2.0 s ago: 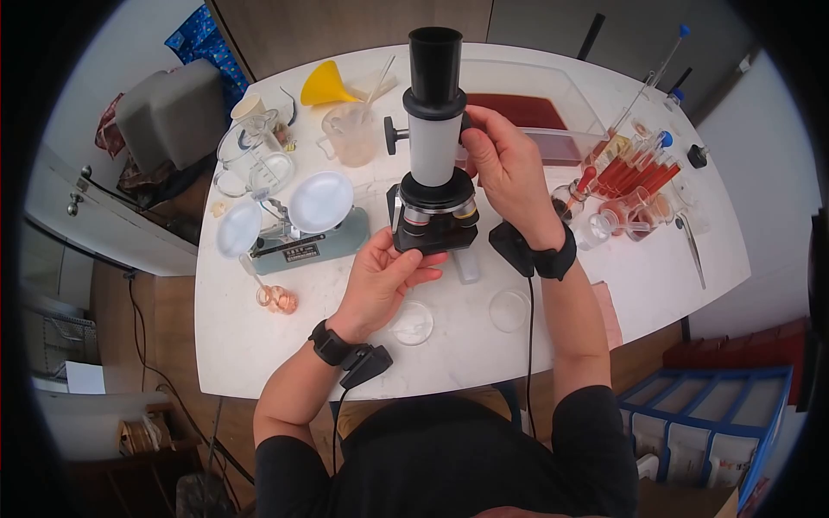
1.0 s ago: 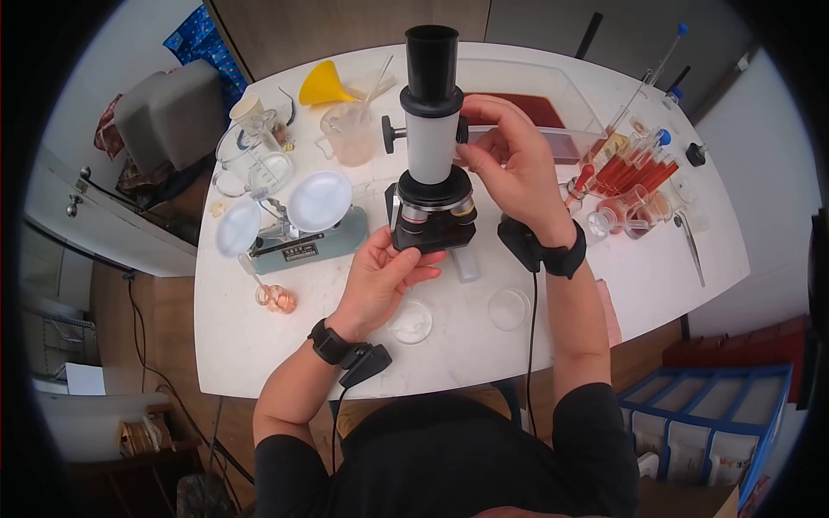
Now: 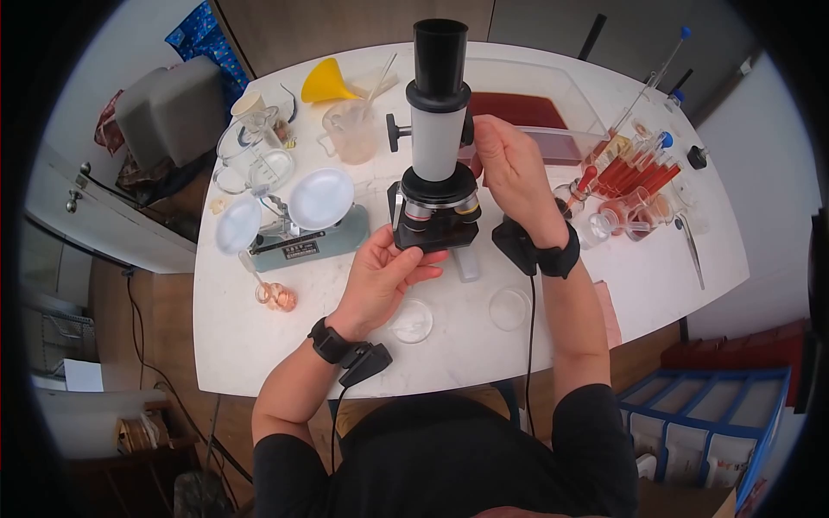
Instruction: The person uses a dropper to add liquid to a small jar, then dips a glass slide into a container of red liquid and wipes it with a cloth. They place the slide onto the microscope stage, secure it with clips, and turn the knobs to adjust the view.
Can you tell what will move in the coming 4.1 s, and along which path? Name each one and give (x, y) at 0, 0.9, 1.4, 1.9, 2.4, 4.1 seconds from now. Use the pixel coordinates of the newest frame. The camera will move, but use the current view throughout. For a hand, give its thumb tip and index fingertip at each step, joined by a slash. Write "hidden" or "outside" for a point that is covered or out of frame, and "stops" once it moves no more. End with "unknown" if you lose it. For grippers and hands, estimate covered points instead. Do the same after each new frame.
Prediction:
right hand: (469, 124)/(462, 140) (464, 153)/(462, 105) (463, 135)/(459, 112) (466, 150)/(462, 109) (472, 136)/(463, 112) (473, 136)/(462, 112)

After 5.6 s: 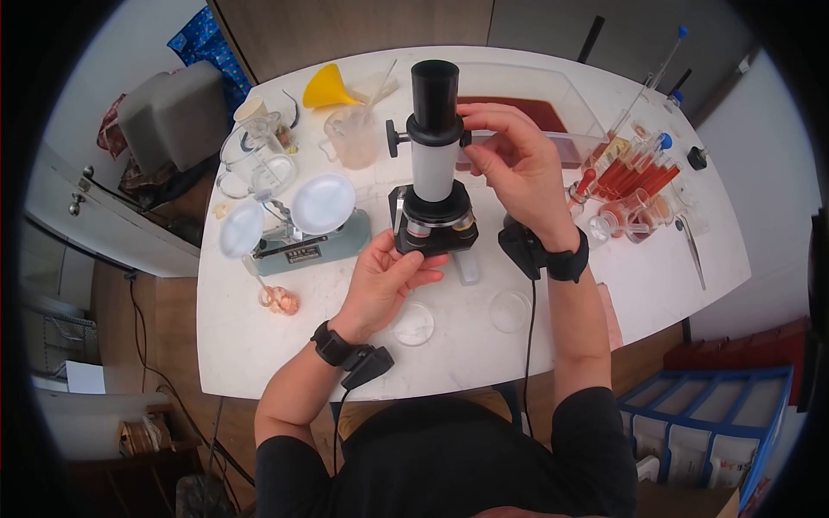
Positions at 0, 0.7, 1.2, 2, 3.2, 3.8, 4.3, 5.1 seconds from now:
right hand: (472, 151)/(463, 123) (460, 143)/(456, 115) (462, 150)/(461, 113) (460, 141)/(459, 114) (463, 138)/(458, 115) (458, 139)/(459, 117) stops

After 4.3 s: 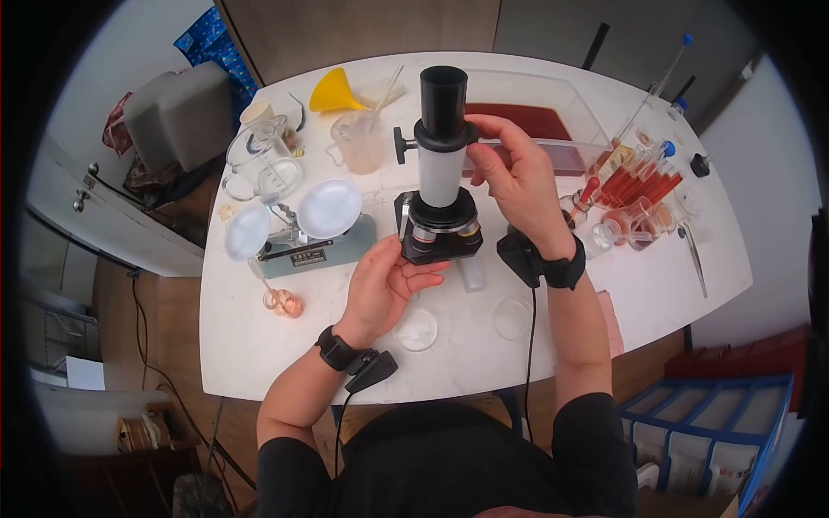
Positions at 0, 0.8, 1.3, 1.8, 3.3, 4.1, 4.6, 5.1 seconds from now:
right hand: (465, 150)/(465, 125) (466, 152)/(467, 123) (469, 139)/(464, 126) (468, 133)/(467, 131) (468, 136)/(468, 134) (469, 161)/(474, 125) (469, 146)/(470, 124) (471, 122)/(470, 135)

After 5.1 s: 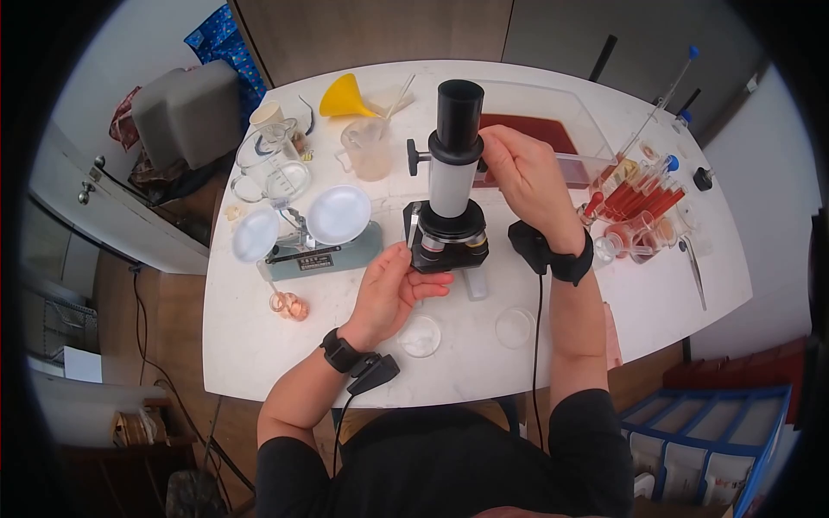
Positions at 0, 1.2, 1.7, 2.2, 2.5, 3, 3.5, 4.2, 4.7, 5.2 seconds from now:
right hand: (482, 137)/(480, 148) (475, 157)/(476, 137) (477, 175)/(478, 136) (480, 177)/(479, 135) (487, 175)/(483, 131) (490, 175)/(487, 138) stops

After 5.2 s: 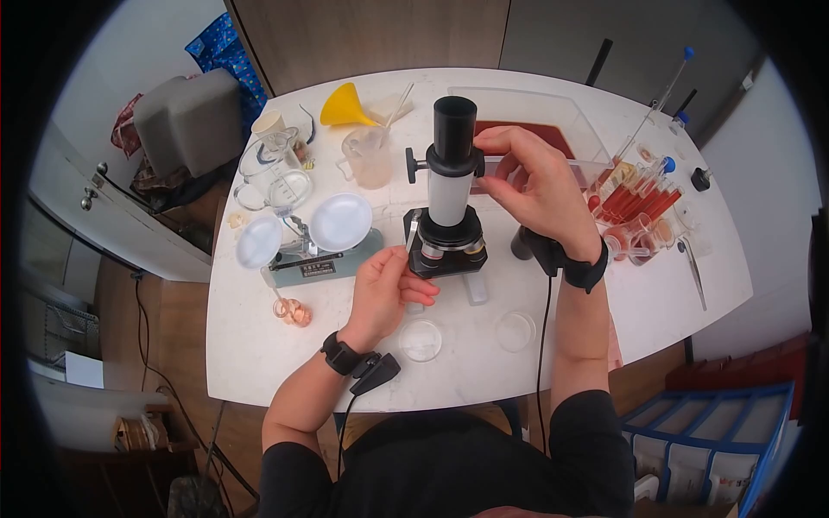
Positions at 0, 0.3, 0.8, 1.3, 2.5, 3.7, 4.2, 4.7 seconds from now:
right hand: (487, 181)/(484, 146) (487, 181)/(484, 146) (484, 178)/(481, 145) (483, 162)/(480, 147) (483, 140)/(483, 169) (475, 168)/(478, 149) (475, 181)/(479, 147) (477, 183)/(481, 147)

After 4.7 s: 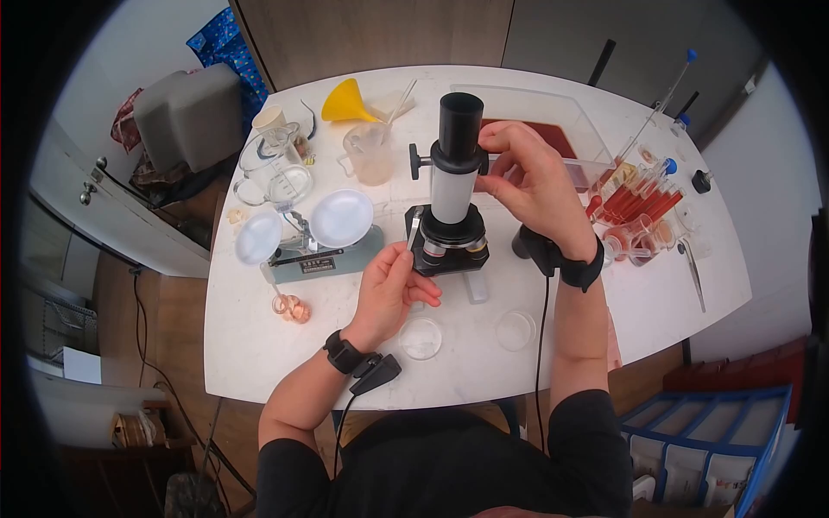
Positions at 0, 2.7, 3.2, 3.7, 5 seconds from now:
right hand: (481, 180)/(486, 145) (477, 151)/(479, 161) (475, 164)/(481, 146) (475, 177)/(479, 142) (478, 181)/(483, 144)

